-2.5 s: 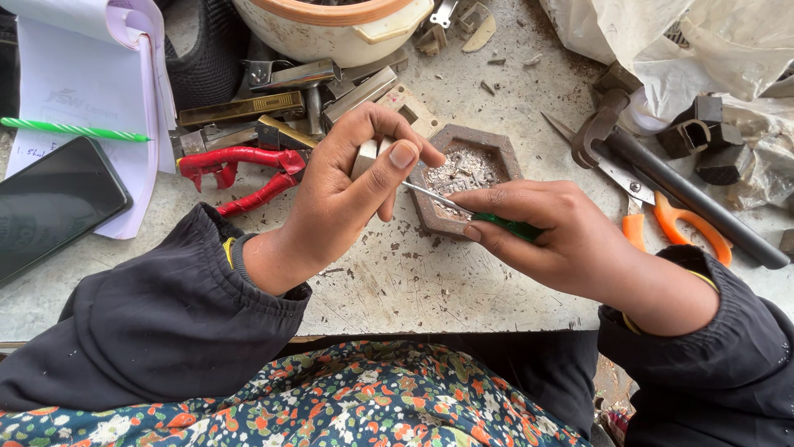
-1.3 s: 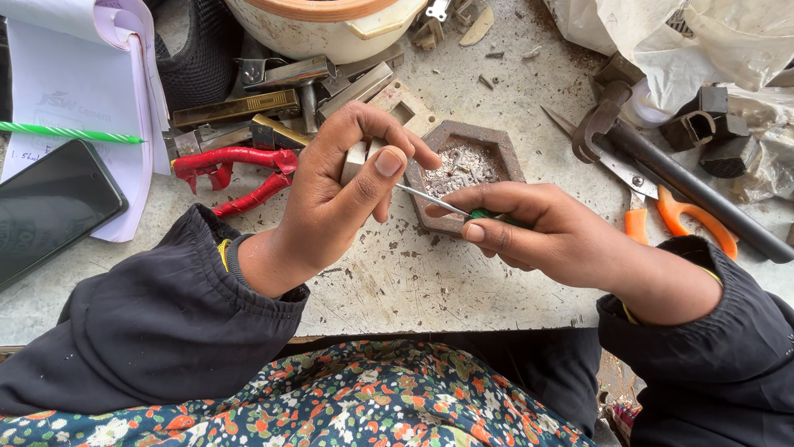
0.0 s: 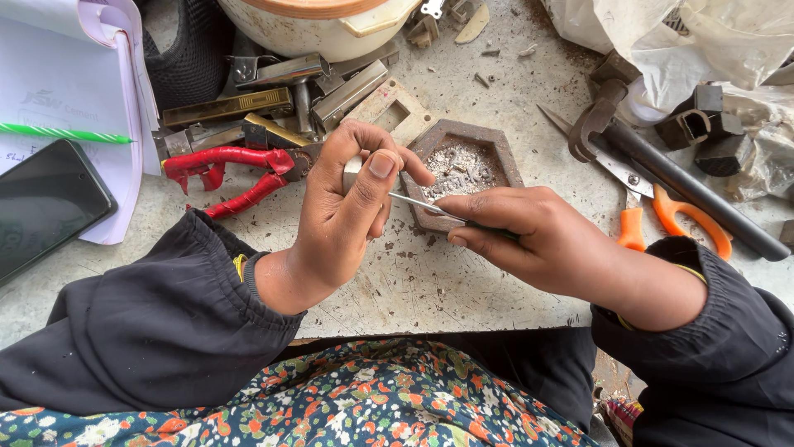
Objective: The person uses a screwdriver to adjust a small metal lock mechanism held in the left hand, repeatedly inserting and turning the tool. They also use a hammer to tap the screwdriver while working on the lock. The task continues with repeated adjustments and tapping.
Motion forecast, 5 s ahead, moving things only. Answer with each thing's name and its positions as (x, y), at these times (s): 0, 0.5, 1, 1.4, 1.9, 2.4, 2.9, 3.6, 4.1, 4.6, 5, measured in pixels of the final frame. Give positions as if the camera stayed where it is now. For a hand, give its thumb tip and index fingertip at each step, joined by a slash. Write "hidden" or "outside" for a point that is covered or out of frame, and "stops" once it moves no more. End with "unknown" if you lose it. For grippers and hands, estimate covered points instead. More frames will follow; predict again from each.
green-handled screwdriver: (462, 219) (445, 207) (472, 213) (475, 218) (489, 206) (485, 200) (476, 202) (528, 124) (531, 123) (530, 125) (536, 135)
small beige lock mechanism: (357, 175) (376, 200) (348, 172) (355, 190) (369, 176) (364, 167) (439, 244) (493, 133) (493, 130) (494, 135) (499, 140)
black smartphone: (40, 209) (40, 209) (40, 209) (40, 209) (40, 209) (40, 209) (40, 209) (40, 209) outside outside outside
left hand: (381, 155)/(392, 162) (358, 137)/(388, 158) (321, 106)/(369, 142) (335, 115)/(414, 161) (424, 185)/(417, 175) (401, 168)/(414, 149) (390, 190)/(440, 127) (265, 183)/(187, 106) (84, 276)/outside (49, 243)/outside (46, 258)/outside
right hand: (458, 243)/(439, 206) (459, 236)/(441, 194) (472, 236)/(457, 192) (472, 238)/(463, 190) (479, 227)/(473, 189) (467, 225)/(469, 187) (451, 237)/(441, 174) (502, 150)/(506, 130) (502, 147)/(508, 129) (501, 150)/(512, 136) (510, 160)/(512, 129)

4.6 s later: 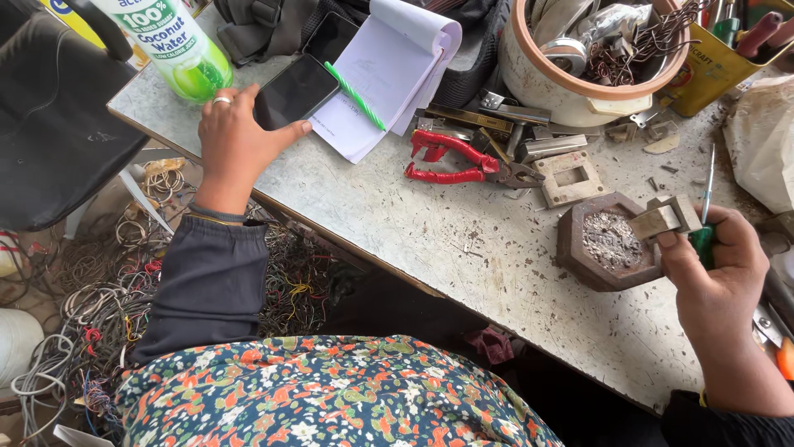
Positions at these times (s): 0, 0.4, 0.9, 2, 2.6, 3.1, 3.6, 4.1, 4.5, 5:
green-handled screwdriver: (703, 226) (705, 235) (694, 237) (692, 241) (730, 250) (716, 241) (692, 247) (685, 239) stops
small beige lock mechanism: (665, 220) (668, 226) (654, 229) (659, 234) (711, 224) (616, 193) (599, 187) (591, 167) (592, 180) (594, 165)
left hand: (306, 130)/(252, 87) (298, 137)/(255, 87) (304, 132)/(264, 89) (403, 128)/(393, 85) (699, 243)/(723, 200) (640, 170)/(645, 168) (643, 184)/(643, 184) (633, 168)/(628, 169) (639, 178)/(639, 172) (634, 162)/(631, 159)
right hand: (667, 233)/(679, 229) (670, 245)/(684, 223) (657, 249)/(670, 226) (659, 263)/(677, 233) (697, 257)/(732, 218) (682, 250)/(715, 210) (665, 255)/(683, 215) (671, 253)/(680, 221) stops

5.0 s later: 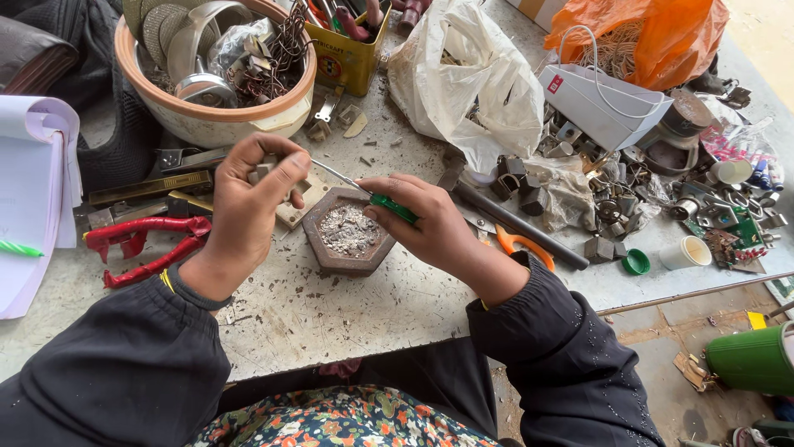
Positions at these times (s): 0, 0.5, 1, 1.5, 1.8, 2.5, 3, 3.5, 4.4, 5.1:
green-handled screwdriver: (373, 197) (376, 193) (378, 196) (377, 197) (376, 201) (364, 209) (365, 210) (363, 211) (363, 207) (363, 215)
small beige lock mechanism: (268, 175) (275, 155) (283, 157) (278, 161) (282, 161) (276, 167) (280, 171) (281, 175) (296, 189) (290, 181)
left hand: (297, 157)/(296, 155) (279, 140)/(274, 130) (254, 126)/(289, 137) (241, 122)/(291, 143) (258, 124)/(295, 138) (247, 123)/(286, 148) (252, 123)/(291, 150) (259, 127)/(295, 154) (282, 143)/(313, 155) (313, 164)/(318, 172)
right hand: (369, 215)/(361, 185) (368, 211)/(360, 179) (370, 212)/(367, 187) (370, 214)/(373, 193) (368, 217)/(369, 195) (361, 223)/(357, 204) (360, 224)/(355, 201) (359, 222)/(352, 199) (363, 222)/(345, 189) (365, 227)/(350, 216)

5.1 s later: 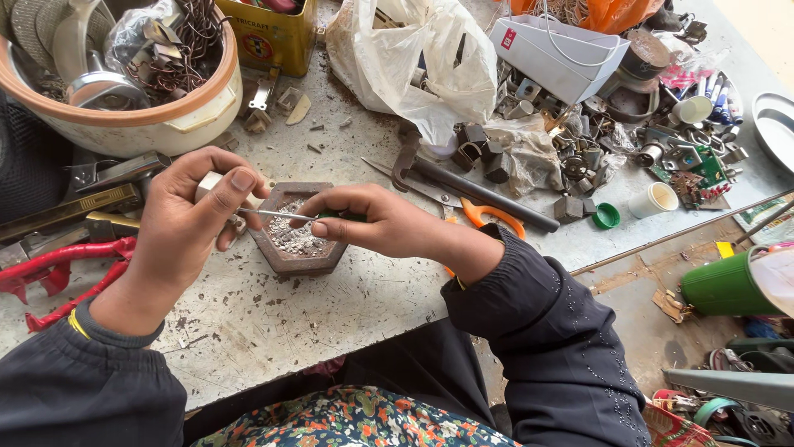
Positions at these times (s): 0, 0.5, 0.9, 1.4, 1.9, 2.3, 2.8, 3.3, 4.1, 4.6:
green-handled screwdriver: (313, 220) (308, 224) (292, 219) (307, 209) (320, 211) (316, 205) (318, 207) (315, 220) (281, 216) (295, 202)
small beige lock mechanism: (218, 196) (222, 201) (218, 199) (214, 190) (218, 194) (229, 210) (228, 211) (209, 202) (218, 210) (219, 187)
left hand: (240, 173)/(251, 180) (222, 166)/(246, 193) (217, 165)/(239, 192) (229, 165)/(243, 186) (237, 170)/(245, 184) (204, 170)/(238, 175) (200, 167)/(243, 176) (207, 174)/(240, 184) (224, 171)/(234, 184) (230, 161)/(232, 168)
right hand: (316, 233)/(298, 221) (309, 241)/(290, 216) (311, 240)/(285, 209) (315, 229)/(301, 198) (323, 229)/(303, 205) (321, 216)/(302, 197) (321, 217)/(296, 198) (317, 238)/(293, 212) (329, 228)/(283, 203) (324, 217)/(289, 190)

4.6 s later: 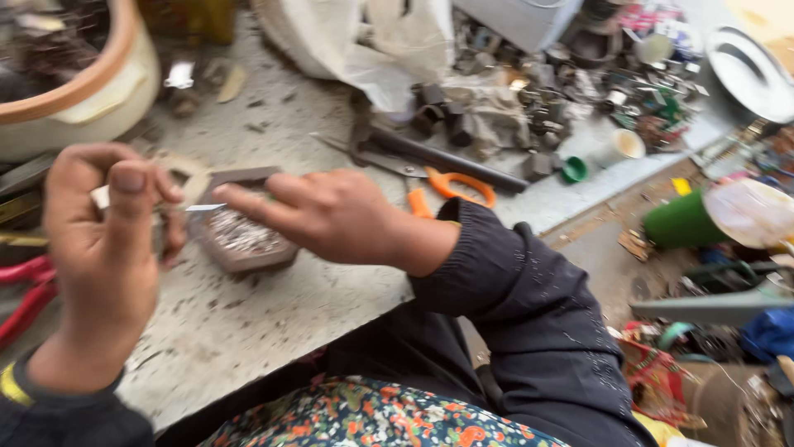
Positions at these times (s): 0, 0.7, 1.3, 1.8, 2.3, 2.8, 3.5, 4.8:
green-handled screwdriver: (230, 206) (295, 152) (276, 171) (217, 178) (214, 190) (209, 208) (129, 225) (137, 224)
small beige lock mechanism: (124, 205) (144, 229) (195, 240) (118, 236) (109, 243) (98, 254) (50, 259) (61, 261)
claw hammer with black handle: (428, 154) (428, 154) (428, 154) (422, 156) (423, 152) (421, 147) (364, 155) (365, 145)
left hand: (130, 172)/(139, 178) (196, 219)/(169, 202) (245, 234)/(227, 205) (160, 228)/(153, 213) unknown
right hand: (268, 217)/(219, 194) (288, 158)/(268, 134) (272, 181)/(255, 151) (389, 127)/(403, 109) (403, 150)/(402, 129) (390, 135)/(382, 125) (306, 167)/(301, 154) (310, 162)/(306, 157)

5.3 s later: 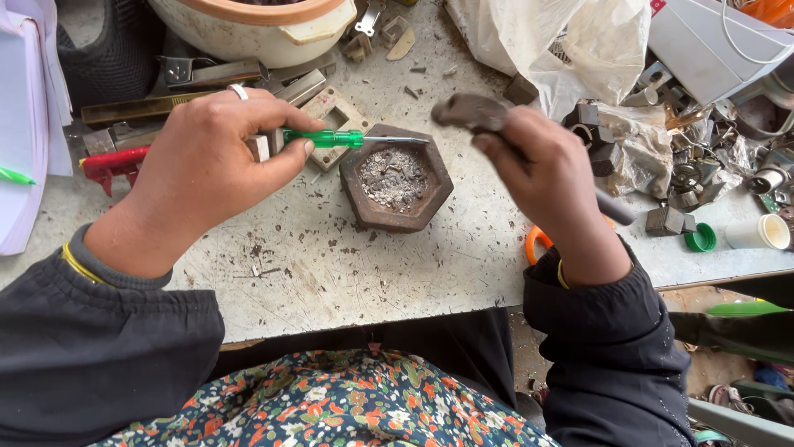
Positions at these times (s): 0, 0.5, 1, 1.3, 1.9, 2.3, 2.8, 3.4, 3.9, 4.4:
green-handled screwdriver: (357, 139) (356, 139) (345, 153) (345, 153) (345, 154) (358, 160) stops
small beige lock mechanism: (266, 145) (267, 144) (264, 142) (282, 162) (291, 173) (296, 180) (303, 188) (308, 188) (292, 176) (291, 180)
claw hammer with black handle: (536, 151) (534, 142) (527, 152) (537, 137) (526, 139) (530, 140) (524, 158) (513, 158) (509, 159) (535, 140)
left hand: (304, 147)/(315, 124) (305, 150)/(317, 129) (307, 140)/(309, 126) (331, 181)/(314, 143) (329, 172)/(310, 163) (331, 175)/(334, 152) (332, 175)/(346, 147) (331, 181)/(349, 144) (320, 189)/(333, 153) (310, 183)/(337, 162)
right hand: (484, 138)/(486, 127) (486, 139)/(488, 133) (476, 144)/(479, 134) (495, 128)/(500, 114) (483, 132)/(495, 121) (483, 132)/(499, 131) (474, 148)/(481, 127) (461, 151)/(480, 147) (457, 152)/(471, 145) (485, 131)/(483, 121)

